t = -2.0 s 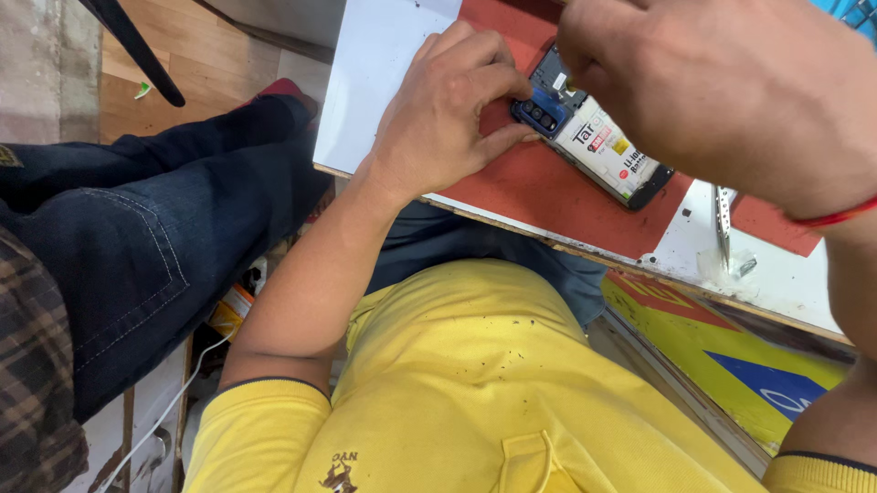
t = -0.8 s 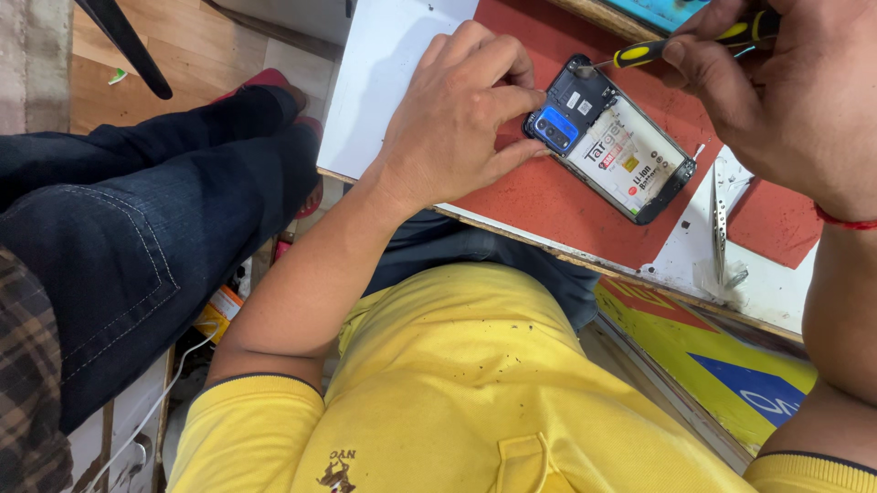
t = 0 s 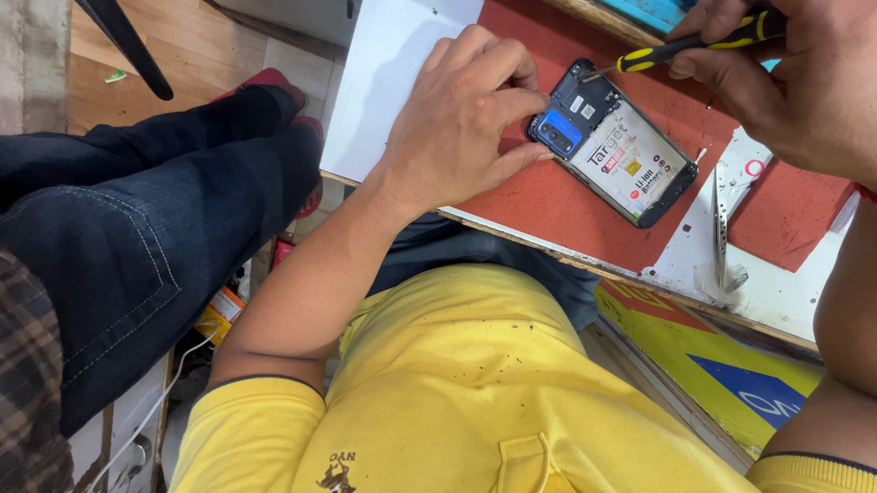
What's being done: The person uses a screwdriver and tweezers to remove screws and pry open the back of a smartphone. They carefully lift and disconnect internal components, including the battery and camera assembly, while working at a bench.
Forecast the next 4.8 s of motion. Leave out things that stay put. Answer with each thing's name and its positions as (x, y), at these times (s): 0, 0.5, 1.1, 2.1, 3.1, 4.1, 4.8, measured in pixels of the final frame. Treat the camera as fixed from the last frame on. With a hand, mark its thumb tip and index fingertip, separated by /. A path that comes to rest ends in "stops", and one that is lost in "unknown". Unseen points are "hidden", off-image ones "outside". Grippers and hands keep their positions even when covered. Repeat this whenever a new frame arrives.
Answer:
opened smartphone with white battery: (612, 144) (612, 144) (612, 144) (612, 144) (612, 144) (624, 153) (596, 165)
yellow and black screwdriver: (688, 48) (649, 56) (672, 29) (666, 34) (713, 95) (742, 163) (742, 163)
black motherboard cover with blue camera surround: (573, 110) (573, 110) (573, 110) (573, 110) (573, 110) (586, 112) (673, 96)
left hand: (548, 160)/(540, 115) (548, 152)/(545, 104) (546, 158)/(543, 110) (545, 157)/(541, 112) (539, 164)/(535, 119) (457, 102)/(470, 48) (495, 73)/(568, 25)
right hand: (706, 57)/(724, 42) (631, 73)/(647, 49) (636, 61)/(668, 22) (645, 60)/(677, 35) (720, 115)/(741, 88) (634, 189)/(645, 149) (597, 203)/(587, 194)

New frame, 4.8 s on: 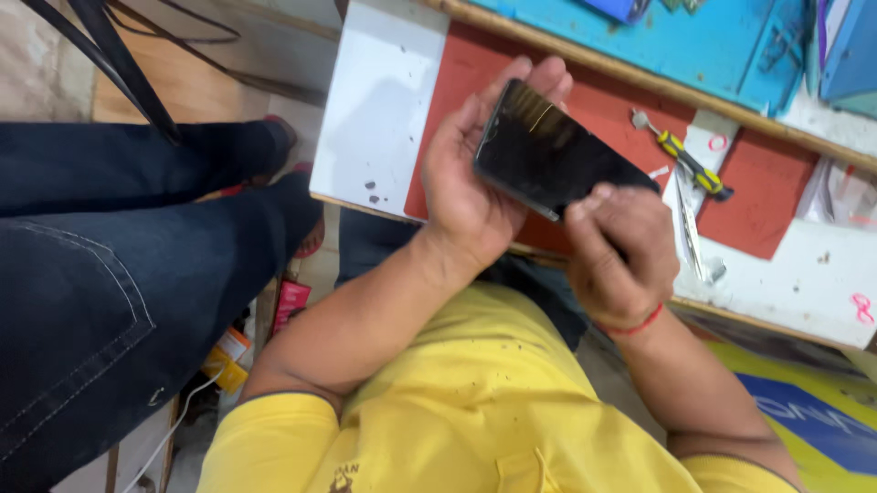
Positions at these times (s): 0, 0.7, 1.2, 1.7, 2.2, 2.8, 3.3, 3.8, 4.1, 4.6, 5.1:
opened smartphone with white battery: (562, 159) (704, 119) (630, 127) (558, 178) (555, 191) (571, 187) (566, 191) (538, 164) (526, 160) (532, 162) (534, 168)
yellow and black screwdriver: (685, 159) (685, 159) (685, 159) hidden hidden hidden (689, 152) (693, 161) (661, 148) (640, 150) (658, 125)
black motherboard cover with blue camera surround: (621, 94) (717, 69) (634, 66) (586, 124) (582, 136) (607, 141) (582, 146) (555, 107) (537, 112) (546, 116) (553, 115)
right hand: (575, 199)/(563, 189) (696, 177)/(725, 137) (640, 191)/(649, 150) (586, 172)/(607, 107) (573, 176)/(595, 105) (591, 192)/(664, 105) (673, 170)/(694, 148) (688, 167)/(701, 144) (658, 155)/(675, 144) (638, 161)/(656, 152) (633, 147)/(644, 124)

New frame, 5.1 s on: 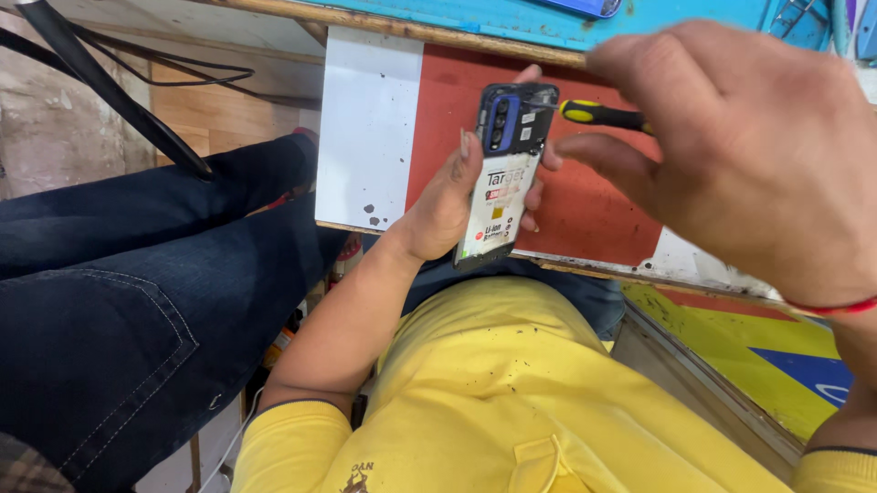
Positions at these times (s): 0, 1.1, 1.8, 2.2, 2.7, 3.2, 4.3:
opened smartphone with white battery: (503, 174) (504, 172) (502, 166) (503, 163) (505, 162) (508, 162) (590, 110)
yellow and black screwdriver: (617, 118) (620, 118) (619, 124) (618, 110) (618, 109) (673, 125) (654, 132)
left hand: (457, 136)/(524, 77) (459, 130)/(529, 71) (464, 127)/(529, 70) (467, 124)/(528, 72) (469, 122)/(529, 69) (467, 120)/(528, 68) (592, 182)/(600, 80)
right hand: (603, 141)/(608, 117) (630, 131)/(650, 113) (619, 142)/(650, 134) (652, 129)/(664, 124) (651, 126)/(669, 122) (678, 137)/(727, 133) (674, 121)/(626, 91)

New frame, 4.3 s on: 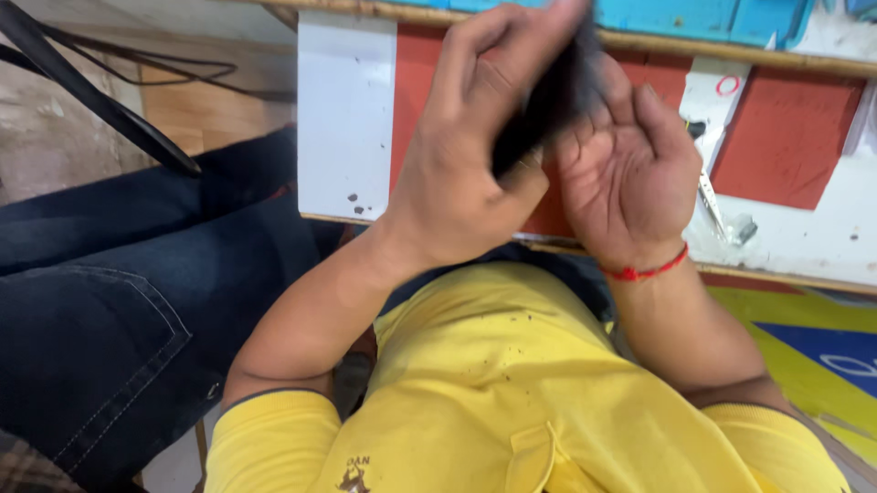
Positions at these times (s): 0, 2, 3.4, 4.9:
opened smartphone with white battery: (551, 93) (483, 146) (491, 161) (506, 145)
left hand: (559, 167)/(558, 62) (408, 80)/(521, 89) (392, 93)/(528, 112) (456, 84)/(501, 98)
right hand: (646, 101)/(596, 72) (621, 4)/(624, 2) (582, 117)/(624, 106) (536, 145)/(524, 148)

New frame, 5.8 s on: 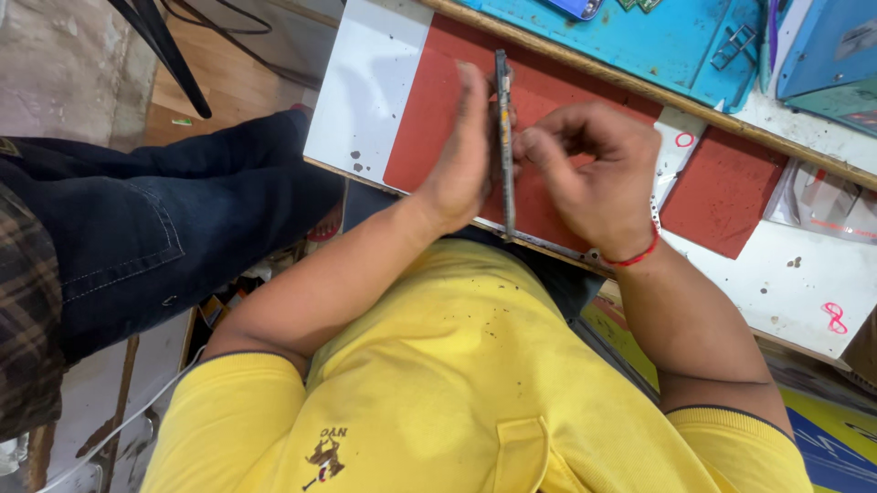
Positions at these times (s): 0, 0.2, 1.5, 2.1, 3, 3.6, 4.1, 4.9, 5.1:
opened smartphone with white battery: (506, 144) (480, 134) (519, 153) (519, 163) (547, 159) (548, 162) (545, 171) (551, 174) (552, 175)
yellow and black screwdriver: (620, 128) (620, 128) (620, 128) (726, 148) (738, 83) stops
metal tweezers: (655, 212) (655, 212) (749, 177) (747, 175) (743, 171) (698, 140) (692, 161) (732, 139) (740, 135)
left hand: (472, 74)/(519, 79) (444, 68)/(523, 83) (493, 79)/(562, 123) (501, 83)/(564, 131) (563, 137)/(578, 127) (562, 153)/(576, 129) (555, 174)/(574, 144) (561, 190)/(583, 156) (562, 182)/(584, 148)
right hand: (540, 127)/(550, 131) (645, 109)/(660, 97) (730, 200)/(743, 181) (692, 189)/(705, 179) (709, 158)/(706, 162) (677, 150)/(676, 132) (665, 174)/(655, 164) (700, 164)/(664, 146) (715, 153)/(682, 136)

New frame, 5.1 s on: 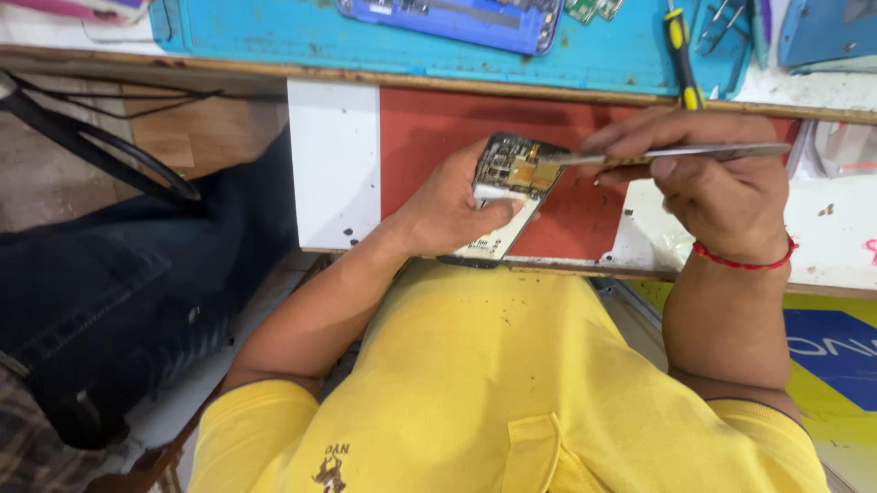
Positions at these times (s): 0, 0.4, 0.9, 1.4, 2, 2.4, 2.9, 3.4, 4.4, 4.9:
opened smartphone with white battery: (504, 199) (498, 197) (497, 198) (484, 206) (441, 189) (447, 181) (445, 171) (442, 173) (454, 177) (456, 178)
metal tweezers: (665, 155) (637, 163) (625, 143) (637, 179) (616, 188) (609, 195) (630, 166) (611, 113) stops
left hand: (516, 204)/(532, 164) (516, 199)/(529, 157) (513, 196)/(525, 158) (505, 209)/(510, 151) (470, 232)/(488, 144) (476, 221)/(469, 144) (478, 214)/(469, 136) (479, 211)/(470, 132) (468, 205)/(483, 136) (471, 195)/(484, 135)
right hand: (656, 161)/(617, 149) (607, 170)/(595, 159) (622, 152)/(596, 135) (594, 181)/(594, 162) (574, 186)/(588, 183) (572, 189)/(570, 177) (581, 170)/(598, 156) (570, 127)/(577, 116) (584, 134)/(585, 130) (586, 128)/(586, 134)

